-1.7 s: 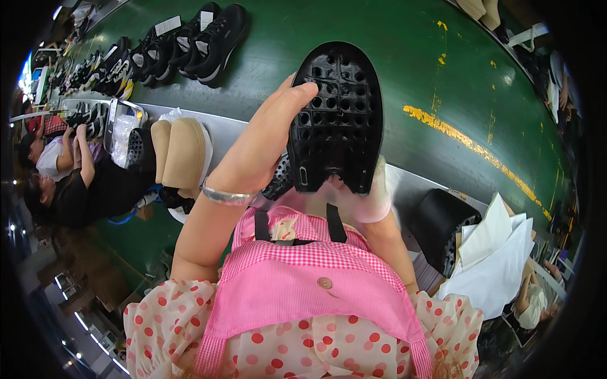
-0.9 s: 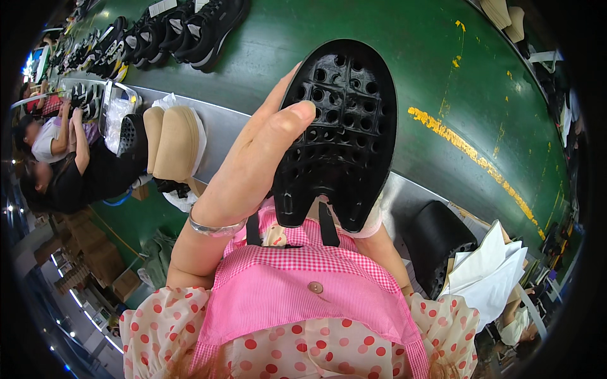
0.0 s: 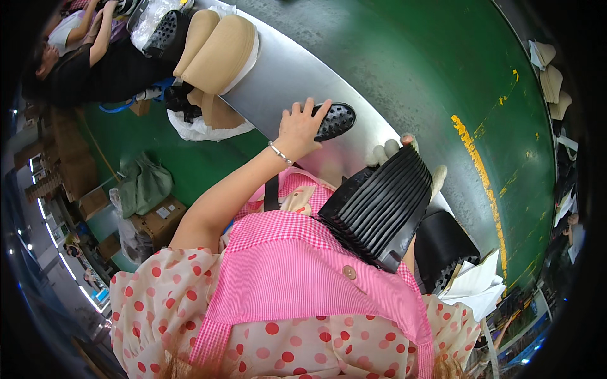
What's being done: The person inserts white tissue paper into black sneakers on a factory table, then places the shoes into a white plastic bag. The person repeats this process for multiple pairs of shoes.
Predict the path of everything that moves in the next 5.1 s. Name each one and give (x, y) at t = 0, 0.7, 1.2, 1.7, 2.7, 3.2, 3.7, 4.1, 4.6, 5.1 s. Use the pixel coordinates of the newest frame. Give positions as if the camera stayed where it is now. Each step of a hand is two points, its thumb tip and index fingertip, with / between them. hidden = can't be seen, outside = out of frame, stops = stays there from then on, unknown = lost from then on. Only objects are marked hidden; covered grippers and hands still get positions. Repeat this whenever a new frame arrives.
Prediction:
stack of black perforated shoe inserts: (379, 208) (378, 213) (360, 202) (314, 152) (266, 149) (207, 145) (210, 77) (217, 77) (212, 78) (212, 75)
single black perforated shoe insert: (329, 121) (381, 102) (260, 107) (128, 41) (170, 147) (176, 134) (179, 117) (171, 119) (181, 118) (177, 125)
single black perforated shoe insert: hidden hidden hidden (165, 22) outside stops
left hand: (317, 139)/(327, 102) (279, 99)/(379, 89) (246, 116)/(299, 99) (136, 47)/(134, 34) (184, 146)/(180, 143) (195, 137)/(186, 135) (197, 120)/(184, 119) (184, 118)/(174, 117) (202, 119)/(184, 118) (190, 121)/(182, 123)
right hand: (450, 168)/(407, 139) (437, 165)/(396, 144) (419, 155)/(368, 131) (350, 94)/(309, 94) (270, 92)/(257, 107) (205, 101)/(203, 112) (197, 54)/(201, 60) (207, 55)/(211, 57) (204, 63)/(210, 59) (199, 56)/(208, 45)

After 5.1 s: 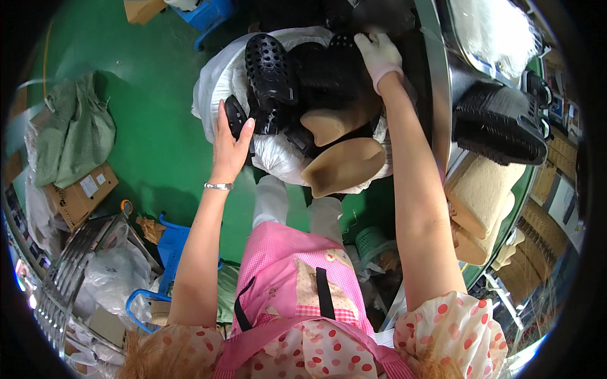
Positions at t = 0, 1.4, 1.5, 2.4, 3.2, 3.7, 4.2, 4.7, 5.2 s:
stack of black perforated shoe inserts: (334, 70) (352, 84) (367, 132) (455, 125) (461, 141) (461, 118) (502, 149) (468, 130) (490, 134)
stack of black perforated shoe inserts: (500, 123) (500, 123) (500, 123) (500, 123) (512, 153) (501, 165) (533, 184) (502, 173) (487, 189)
stack of beige cardboard shoe inserts: (479, 237) (479, 237) (479, 237) (481, 272) (525, 294) stops
stack of beige cardboard shoe inserts: (482, 192) (482, 192) (482, 192) (478, 215) (474, 225) stops
left hand: (254, 120)/(221, 99) (259, 127)/(262, 101) (309, 135)/(332, 112) (471, 61)/(479, 92) (462, 94)/(472, 107) (470, 91)/(439, 80) (500, 88)/(477, 101) (483, 118)/(450, 68) (474, 154)/(491, 119)
right hand: (356, 34)/(368, 28) (356, 110)/(366, 100) (393, 187)/(396, 156) (485, 192)/(487, 177) (525, 201)/(545, 179) (497, 217)/(521, 191) (505, 197)/(523, 163) (515, 174)/(523, 146) (500, 214)/(518, 188)

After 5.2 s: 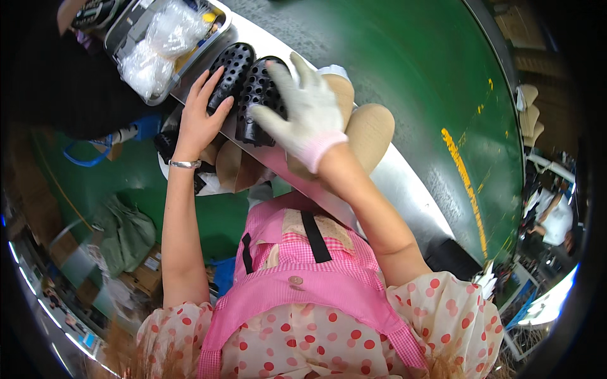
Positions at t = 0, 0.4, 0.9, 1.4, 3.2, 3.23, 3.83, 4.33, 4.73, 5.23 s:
stack of black perforated shoe inserts: (228, 76) (255, 89) hidden hidden hidden hidden hidden hidden hidden hidden
stack of black perforated shoe inserts: (263, 99) (274, 85) (274, 85) (274, 85) (274, 85) (274, 85) (274, 85) (274, 85) (274, 85) hidden
stack of beige cardboard shoe inserts: hidden hidden (270, 314) (270, 314) (357, 275) (363, 267) (436, 211) (433, 220) stops
left hand: (229, 99)/(220, 70) (336, 156)/(351, 121) (333, 62)/(341, 48) (355, 203)/(363, 196) (359, 249)/(355, 254) (361, 242)/(358, 248) (400, 192)/(402, 181) (340, 232)/(337, 233) (350, 257)/(353, 256) (436, 226)/(436, 219)
right hand: (265, 108)/(282, 66) (380, 243)/(390, 232) (281, 271)/(278, 267) (265, 314)/(259, 308) (330, 313)/(355, 310) (332, 308)/(359, 305) (419, 222)/(431, 224) (318, 279)/(321, 277) (271, 292)/(272, 289) (352, 263)/(352, 257)

